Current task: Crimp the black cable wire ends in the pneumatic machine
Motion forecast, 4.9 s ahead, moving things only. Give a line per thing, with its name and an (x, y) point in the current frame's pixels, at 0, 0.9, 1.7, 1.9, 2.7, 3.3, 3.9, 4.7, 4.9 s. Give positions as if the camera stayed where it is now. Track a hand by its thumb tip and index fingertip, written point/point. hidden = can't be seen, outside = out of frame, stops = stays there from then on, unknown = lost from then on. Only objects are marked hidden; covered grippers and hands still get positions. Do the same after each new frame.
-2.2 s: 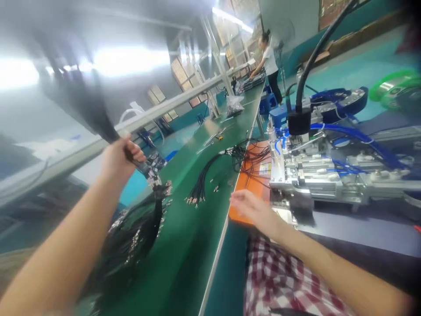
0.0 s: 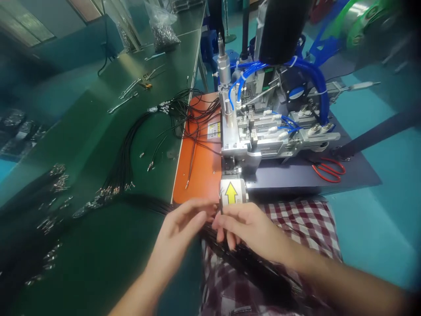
bundle of black cables: (164, 208) (164, 208) (164, 208) (215, 233) (173, 204) (173, 204) (173, 204) (181, 211) (175, 217)
left hand: (207, 215)/(215, 207) (218, 213)/(225, 219) (216, 216)/(220, 227) (205, 211)/(205, 225) (222, 212)/(222, 222) (217, 187)/(218, 197) (218, 190)/(223, 198) (228, 227)/(242, 214) (142, 217)/(157, 197)
right hand: (213, 218)/(215, 234) (227, 198)/(217, 198) (232, 208)/(228, 211) (249, 250)/(252, 244) (215, 185)/(221, 195) (226, 181)/(221, 182) (222, 184)/(221, 185) (282, 190)/(273, 205) (255, 257)/(246, 226)

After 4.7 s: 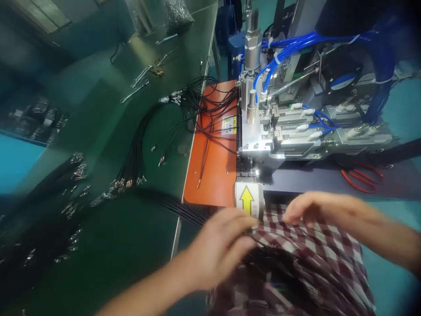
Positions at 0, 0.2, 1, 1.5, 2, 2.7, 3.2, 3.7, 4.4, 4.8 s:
bundle of black cables: (194, 215) (187, 215) (193, 175) (180, 177) (166, 200) (161, 212) (170, 184) (148, 192) (60, 125) (158, 188)
single black cable: (204, 162) (204, 162) (204, 162) (204, 162) (204, 162) (204, 162) (194, 193) (176, 181) (187, 154) (212, 187)
left hand: (247, 241)/(263, 226) (154, 213)/(168, 194) (175, 125)/(172, 116) (173, 84)/(169, 70) (178, 168)/(174, 158) (190, 166)/(183, 159) (177, 117)/(170, 114) (157, 159)/(158, 153) (70, 142)/(54, 136) (165, 202)/(151, 210)
right hand: (319, 207)/(301, 221) (273, 271)/(261, 232) (188, 231)/(186, 215) (186, 218)/(183, 209) (175, 242)/(177, 240) (192, 237)/(194, 238) (214, 220)/(204, 220) (182, 201)/(179, 195) (202, 167)/(199, 177) (258, 215)/(248, 215)

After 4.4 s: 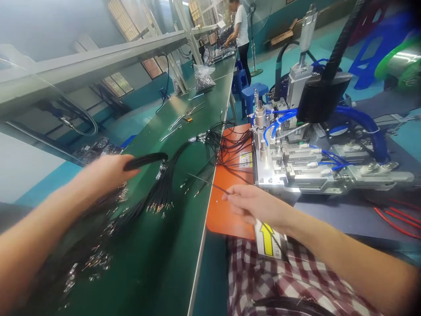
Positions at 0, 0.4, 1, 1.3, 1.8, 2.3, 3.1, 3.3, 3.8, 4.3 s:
bundle of black cables: (135, 163) (185, 213) (167, 226) (185, 220) (178, 223) (147, 169) (179, 201) stops
single black cable: (214, 184) (240, 214) (221, 220) (213, 223) (200, 228) (213, 240) (268, 232) (275, 224) (266, 203) (270, 198)
left hand: (140, 174)/(133, 171) (191, 227)/(180, 234) (187, 189)/(184, 204) (199, 209)/(192, 214) (197, 208)/(193, 210) (150, 176)/(150, 169) (234, 206)/(230, 190) (268, 229)/(268, 233) (269, 215)/(268, 217) (274, 209)/(273, 212)
right hand: (227, 197)/(225, 204) (280, 247)/(271, 247) (190, 305)/(188, 299) (179, 235)/(191, 231) (197, 226)/(207, 231) (214, 238)/(222, 263) (282, 259)/(286, 278) (294, 220)/(289, 238) (271, 201)/(273, 207) (276, 206)/(278, 211)

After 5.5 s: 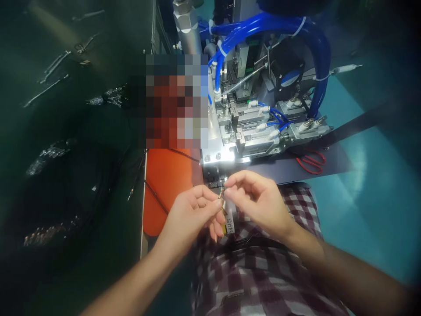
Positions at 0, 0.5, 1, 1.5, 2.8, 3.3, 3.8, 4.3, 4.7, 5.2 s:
single black cable: (217, 198) (217, 196) (215, 193) (215, 195) (214, 196) (217, 200) (218, 198) (220, 204) (224, 213) (220, 202)
left hand: (226, 199)/(218, 207) (223, 196)/(224, 195) (221, 194)/(216, 198) (218, 193)/(213, 203) (219, 193)/(214, 203) (220, 197)/(218, 202) (220, 198)/(218, 205) (227, 208)/(225, 215) (234, 215)/(229, 219) (226, 202)/(223, 210)
right hand: (224, 192)/(226, 190) (226, 193)/(227, 196) (223, 189)/(223, 189) (222, 189)/(225, 195) (230, 194)/(224, 196) (225, 198)/(230, 205) (230, 197)/(231, 197) (226, 202)/(230, 205) (226, 208)/(229, 211) (226, 201)/(228, 204)

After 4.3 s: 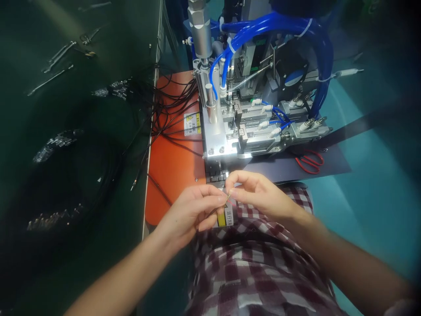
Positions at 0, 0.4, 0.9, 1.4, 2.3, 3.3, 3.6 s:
single black cable: (221, 195) (225, 204) (221, 193) (220, 190) (219, 192) (218, 191) (221, 192)
left hand: (228, 199)/(226, 205) (234, 205)/(229, 210) (227, 193)/(224, 201) (223, 190)/(221, 197) (224, 190)/(221, 197) (220, 188)/(220, 197) (226, 193)/(223, 199)

